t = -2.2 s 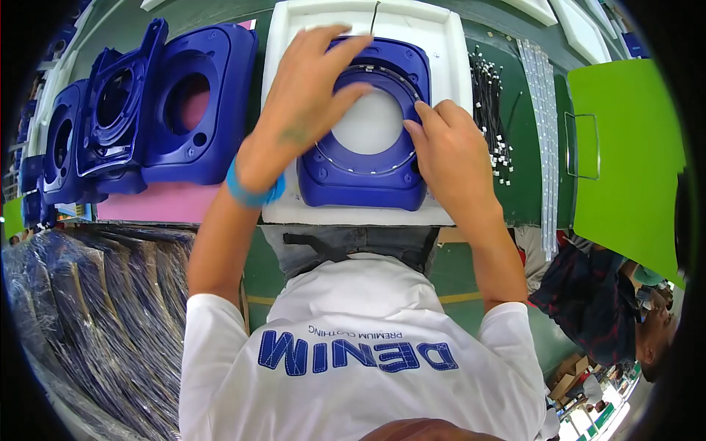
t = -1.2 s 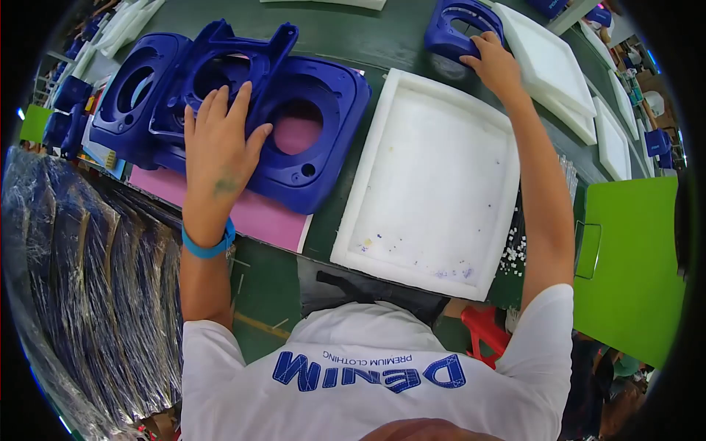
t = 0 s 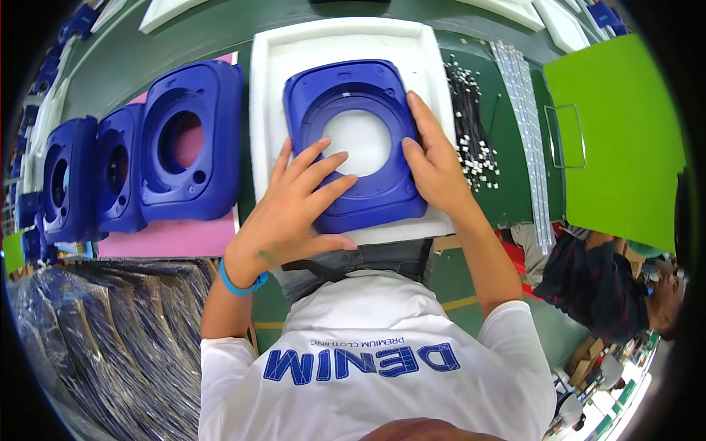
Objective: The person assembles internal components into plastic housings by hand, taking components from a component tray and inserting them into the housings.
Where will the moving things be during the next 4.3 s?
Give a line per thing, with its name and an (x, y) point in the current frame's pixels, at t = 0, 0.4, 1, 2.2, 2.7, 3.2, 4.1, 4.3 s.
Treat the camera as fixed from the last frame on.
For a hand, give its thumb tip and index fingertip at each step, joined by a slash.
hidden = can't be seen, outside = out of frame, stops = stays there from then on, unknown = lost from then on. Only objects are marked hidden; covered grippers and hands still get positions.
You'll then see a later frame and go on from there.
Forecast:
white LED strip: hidden hidden hidden (524, 137) (519, 137) (506, 156) (196, 226) (254, 268)
black wire with white connectors: hidden hidden (490, 111) hidden hidden hidden (371, 158) (359, 167)
left hand: (344, 238)/(352, 180) (338, 235)/(336, 194) (352, 238)/(345, 192) unknown
right hand: (409, 142)/(409, 97) (440, 124)/(445, 99) (489, 122)/(495, 129) (516, 136)/(523, 135) (518, 139)/(524, 143) (502, 149)/(506, 152) (369, 188)/(371, 200) (363, 191)/(370, 205)

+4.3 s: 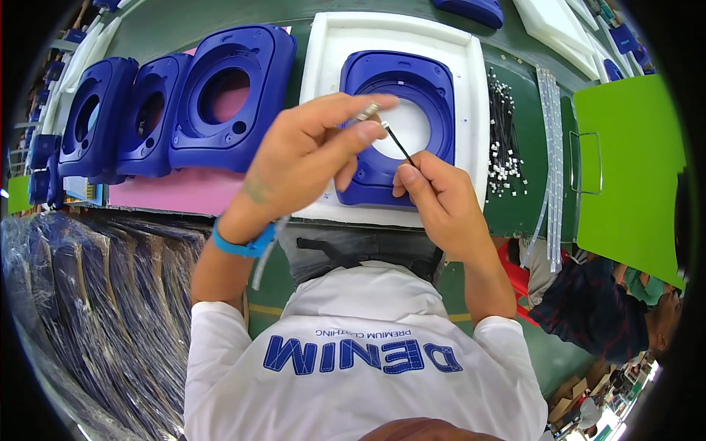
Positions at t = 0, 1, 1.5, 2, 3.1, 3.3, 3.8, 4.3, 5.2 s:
white LED strip: (282, 223) (280, 260) (339, 199) (334, 205) (246, 230) (247, 228) (249, 227) (262, 217) (283, 203)
black wire with white connectors: (400, 147) (394, 131) (396, 137) (397, 146) (410, 124) (413, 122) (413, 127) (374, 91) (412, 40)
left hand: (369, 127)/(387, 109) (375, 128)/(391, 107) (378, 142)/(390, 120) (381, 154)/(394, 134) (376, 161)/(386, 145) (376, 161)/(386, 145) (376, 161)/(386, 145) (329, 114)/(332, 95) (367, 95)/(374, 88)
right hand: (401, 169)/(403, 186) (389, 133)/(386, 132) (398, 134)/(393, 132) (395, 145)/(391, 145) (411, 85)/(407, 80) (411, 85)/(409, 80) (415, 91)/(407, 84) (418, 64)/(419, 43) (372, 186)/(365, 173)

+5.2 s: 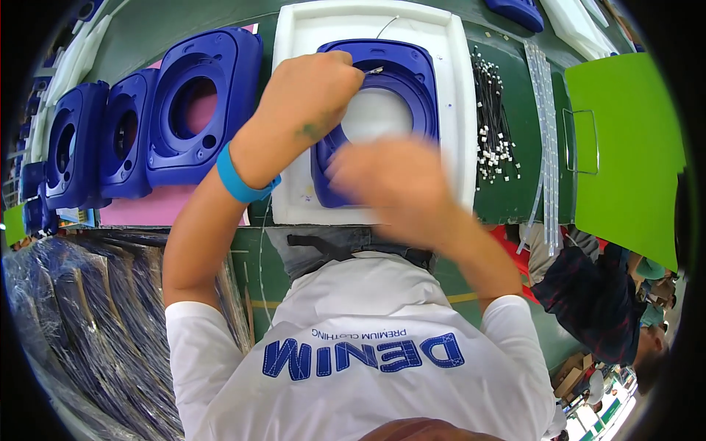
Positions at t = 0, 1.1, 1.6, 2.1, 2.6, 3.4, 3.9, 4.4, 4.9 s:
white LED strip: (267, 209) (396, 166) (397, 164) (395, 160) (382, 168) (393, 169) (386, 170) stops
left hand: (344, 87)/(351, 78) (363, 70)/(367, 61) (364, 66)/(380, 46) (372, 65)/(374, 38) (364, 73)/(366, 33) (342, 85)/(338, 77) (330, 85)/(349, 63) (370, 72)/(370, 33) (357, 165)/(333, 156)
right hand: (354, 186)/(345, 174) (509, 152)/(496, 129) (493, 128)/(480, 110) (482, 114)/(470, 102) (453, 96)/(441, 80) (475, 113)/(460, 96) (453, 111)/(440, 93) (449, 106)/(438, 88) (426, 110)/(420, 85)

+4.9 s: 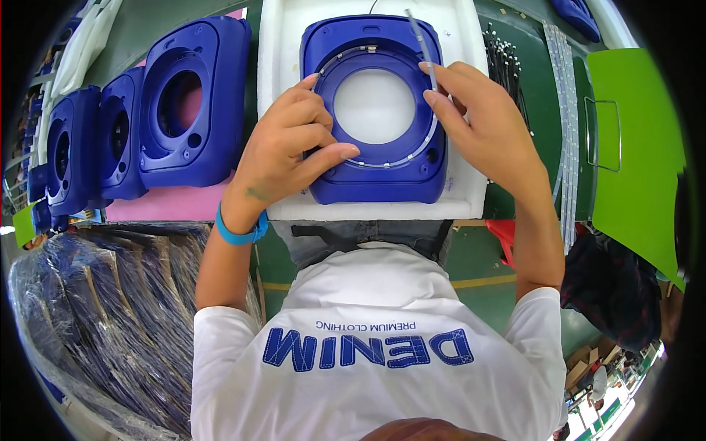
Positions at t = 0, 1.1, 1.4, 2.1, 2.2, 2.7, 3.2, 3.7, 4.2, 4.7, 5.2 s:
blue plastic housing: (374, 109) (374, 109) (374, 109) (374, 109) (377, 106) (372, 104) outside outside outside stops
blue plastic housing: (191, 104) (191, 104) (191, 104) (191, 104) (191, 104) (191, 104) (190, 103) (176, 101) (364, 100) (362, 105) (366, 106)
white LED strip: (386, 165) (384, 161) (383, 162) (387, 162) (388, 163) (383, 157) outside hidden hidden hidden hidden
black wire with white connectors: (373, 6) (373, 6) (373, 6) (373, 6) (373, 6) outside hidden hidden hidden hidden hidden
left hand: (355, 157)/(328, 149) (390, 68)/(401, 59) (389, 39)/(403, 20) (380, 137)/(377, 98) (380, 196)/(369, 159) (353, 180)/(369, 152) (232, 160)/(183, 107) (204, 195)/(178, 124) (391, 213)/(422, 128) (380, 212)/(399, 137) (390, 207)/(399, 149)
right hand: (432, 95)/(424, 67) (436, 105)/(435, 93) (435, 104)/(436, 94) (437, 105)/(447, 79) (438, 83)/(451, 54) (395, 213)/(386, 171) outside outside (434, 89)/(431, 53) (520, 100)/(524, 100) (523, 94)/(524, 101)

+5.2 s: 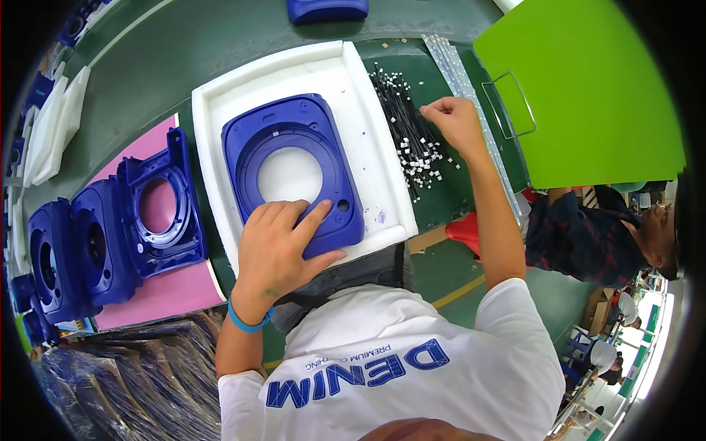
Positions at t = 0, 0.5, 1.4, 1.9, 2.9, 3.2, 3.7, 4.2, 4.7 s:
white LED strip: hidden hidden (484, 120) (270, 228) hidden hidden hidden hidden (205, 341)
black wire with white connectors: (425, 114) (454, 107) (391, 172) (333, 232) (287, 198) (282, 196) (273, 200) (276, 197) (284, 169)
left hand: (337, 254)/(326, 205) (337, 255)/(325, 206) (339, 253)/(325, 205) (124, 197)/(124, 136) (280, 208)/(291, 185) (276, 208)/(281, 185) (273, 209)/(277, 185) (264, 210)/(268, 185) (276, 211)/(280, 191)
right hand: (423, 111)/(428, 115) (457, 103)/(454, 103) (482, 112)/(488, 115) (322, 243)/(324, 235) (293, 207)/(289, 203) (291, 201)/(288, 199) (284, 203)/(278, 201) (288, 205)/(285, 202) (287, 134)/(283, 131)

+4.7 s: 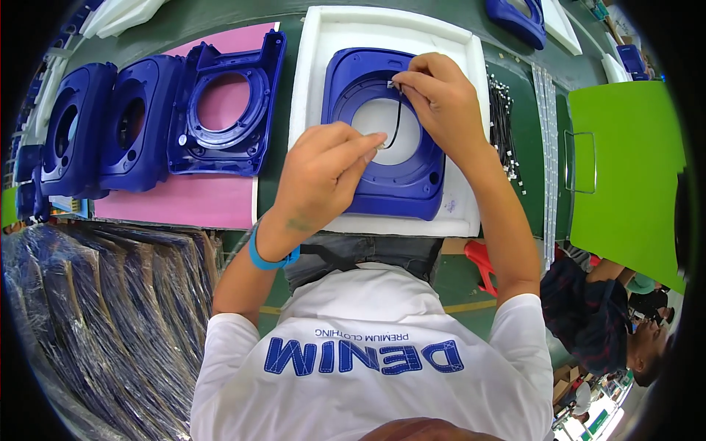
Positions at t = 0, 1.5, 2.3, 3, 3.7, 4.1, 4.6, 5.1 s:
white LED strip: (226, 265) (382, 95) (263, 220) (392, 185) (397, 169) stops
black wire with white connectors: (398, 117) (420, 35) (415, 39) stops
left hand: (366, 155)/(382, 136) (365, 121)/(374, 98) (367, 90)/(374, 82) (379, 81)/(381, 78) (379, 80)/(385, 74) (372, 81)/(383, 76) (377, 80)/(385, 74) (370, 81)/(381, 77)
right hand: (402, 88)/(400, 83) (427, 17)/(423, 15) (280, 297)/(260, 285) (478, 159)/(481, 130) (481, 136)/(485, 111) (479, 136)/(483, 109) unknown

